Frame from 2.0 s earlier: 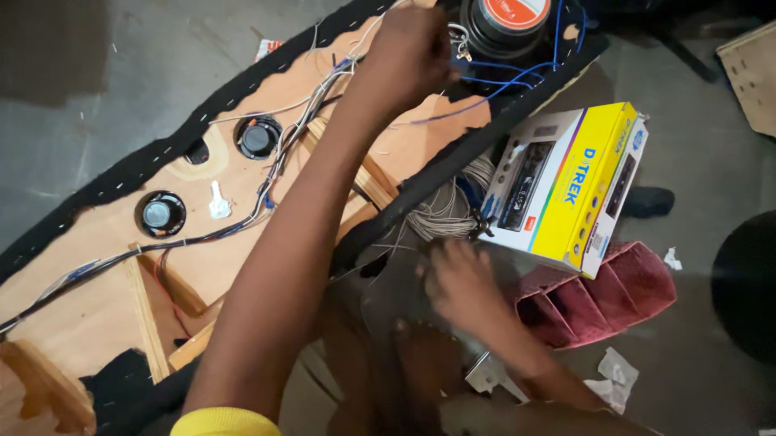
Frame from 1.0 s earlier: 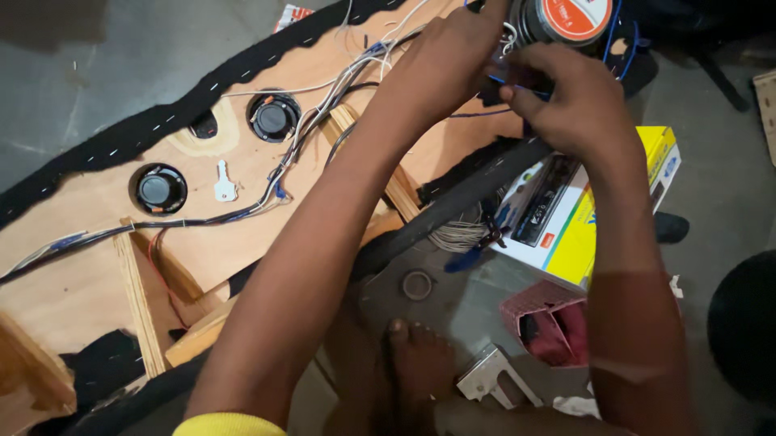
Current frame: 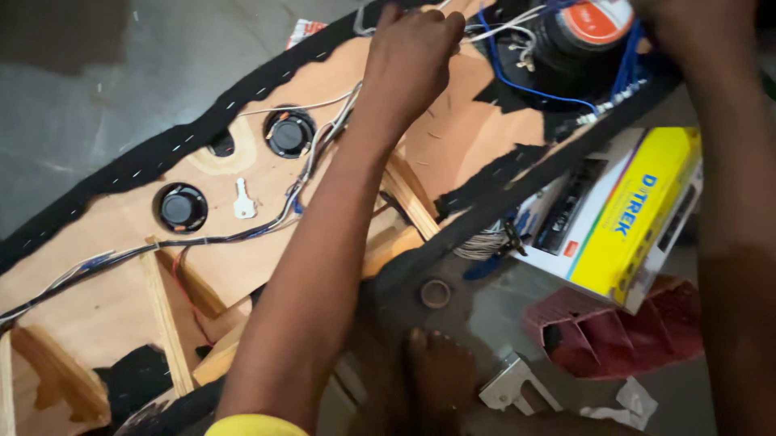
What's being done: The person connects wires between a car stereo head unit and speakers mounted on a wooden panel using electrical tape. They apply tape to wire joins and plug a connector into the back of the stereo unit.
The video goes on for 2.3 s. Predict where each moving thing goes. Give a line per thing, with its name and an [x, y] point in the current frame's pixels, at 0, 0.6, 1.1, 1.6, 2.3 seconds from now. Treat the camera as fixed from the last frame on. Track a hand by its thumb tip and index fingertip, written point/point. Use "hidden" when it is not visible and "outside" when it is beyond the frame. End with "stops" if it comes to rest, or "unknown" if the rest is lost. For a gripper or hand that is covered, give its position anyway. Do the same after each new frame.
white speaker wires: [479, 30] [435, 41] [423, 55] [425, 58] [425, 104]
blue speaker wire: [630, 55] [626, 62] hidden hidden [541, 104]
left hand: [443, 44]/[448, 40] [422, 29]/[392, 33] [429, 98]/[432, 104] [433, 84]/[455, 84] [409, 57]/[424, 62]
right hand: outside/[642, 5] [643, 24]/outside unknown

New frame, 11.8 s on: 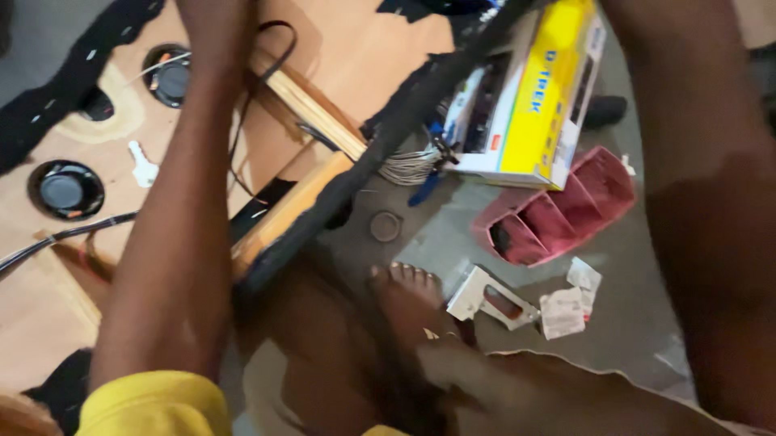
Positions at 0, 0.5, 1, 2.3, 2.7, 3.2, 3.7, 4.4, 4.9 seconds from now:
yellow and white D-Trek box: [533, 97] [539, 87] [542, 93] [562, 92] [538, 90] [531, 93] [523, 100] [600, 114] [562, 79]
car stereo head unit: hidden hidden hidden [570, 91] [570, 91] [559, 109] [545, 107] [650, 132] [726, 172]

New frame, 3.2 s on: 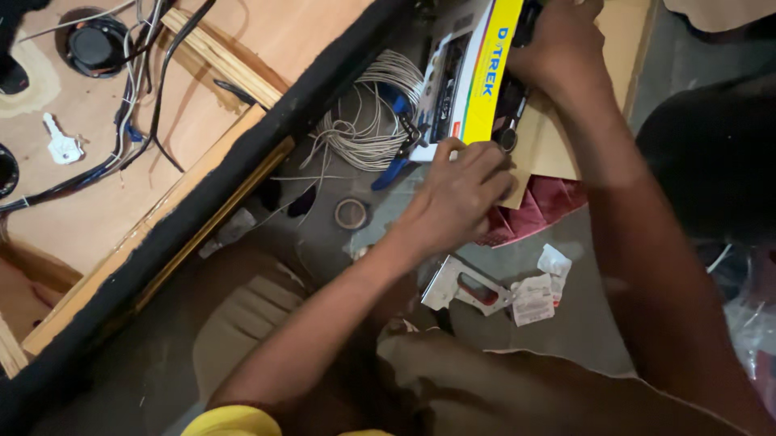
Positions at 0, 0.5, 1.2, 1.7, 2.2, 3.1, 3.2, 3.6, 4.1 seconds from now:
yellow and white D-Trek box: [479, 79] [473, 88] [544, 99] [509, 62] [507, 75] [597, 116] [662, 137] [710, 171] [740, 189]
car stereo head unit: [514, 97] [504, 97] [596, 117] [675, 159] [456, 218] [382, 255] [377, 256] [363, 264] [347, 264]
metal stereo mounting sleeve: hidden hidden hidden [707, 224] [478, 225] [381, 220] [378, 222] [377, 250] [361, 251]
left hand: [489, 204]/[506, 189] [482, 207]/[498, 195] [512, 219]/[529, 199] [568, 87]/[551, 40] [439, 242]/[401, 158] [385, 198]/[420, 200] [377, 193]/[419, 199] [378, 190]/[424, 212] [362, 198]/[412, 214]
right hand: [498, 55]/outside [488, 92]/[539, 37] [582, 98]/[660, 34] [608, 155]/[648, 106] [495, 239]/[524, 157] [653, 155]/[663, 146] [685, 184]/[686, 178] [741, 191]/[713, 168] [734, 214]/[699, 188]

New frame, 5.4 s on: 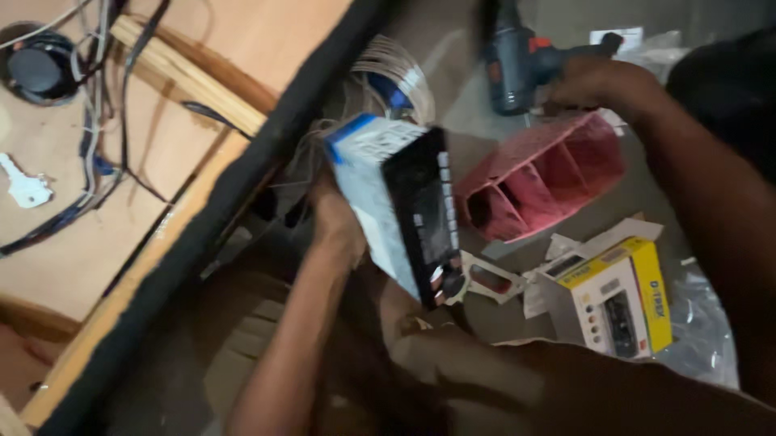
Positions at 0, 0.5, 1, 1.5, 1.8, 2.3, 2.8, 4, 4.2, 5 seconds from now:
car stereo head unit: [398, 206] [437, 206] [432, 214] [431, 225] [437, 221] [429, 221] [435, 227] [424, 204] [432, 175] [453, 159]
metal stereo mounting sleeve: [382, 212] [456, 227] [434, 248] [433, 254] [438, 250] [434, 252] [439, 256] [419, 221] [435, 178] [460, 135]
small flat metal release key: hidden hidden [484, 232] [483, 251] [496, 236] [484, 240] [482, 243] [519, 168] [526, 155] [511, 180]
left hand: [330, 159]/[365, 143] [383, 145]/[399, 156] [376, 138]/[404, 148] [401, 142]/[408, 174] [407, 146]/[412, 175] [408, 149]/[410, 173] [411, 152]/[411, 181] [352, 129]/[401, 135] [355, 124]/[414, 130] [388, 145]/[433, 143]
right hand: [549, 111]/[554, 107] [545, 133]/[548, 129] [511, 229]/[507, 222] [507, 251]/[499, 245] [511, 246]/[515, 240] [502, 243]/[525, 256] [495, 236]/[517, 245] [595, 158]/[591, 157] [539, 170]/[535, 181] [526, 198]/[524, 208]

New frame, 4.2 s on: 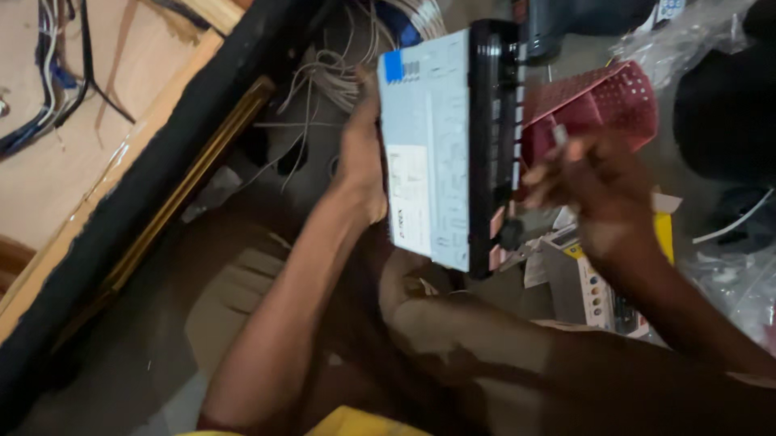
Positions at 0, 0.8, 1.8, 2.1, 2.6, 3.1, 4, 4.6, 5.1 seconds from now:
car stereo head unit: [449, 148] [473, 132] [467, 128] [473, 125] [476, 122] [480, 131] [484, 136] [625, 99] [451, 110]
metal stereo mounting sleeve: [451, 151] [485, 105] [483, 97] [488, 98] [490, 93] [468, 130] [439, 147] [417, 109] [454, 71]
small flat metal release key: [559, 133] [544, 161] [545, 149] [556, 144] [554, 152] [513, 236] [560, 83] hidden hidden
left hand: [368, 80]/[432, 95] [403, 109]/[453, 111] [401, 103]/[438, 109] [405, 101]/[444, 104] [412, 98]/[449, 109] [410, 93]/[457, 101] [436, 159]/[422, 90] [476, 189]/[408, 79] [411, 117]/[433, 110]
right hand: [572, 152]/[564, 164] [560, 182]/[553, 194] [561, 170]/[554, 177] [569, 165]/[564, 176] [574, 163]/[559, 192] [529, 254]/[530, 271] [567, 112]/[561, 108] [558, 96]/[547, 98] [562, 5]/[568, 3]

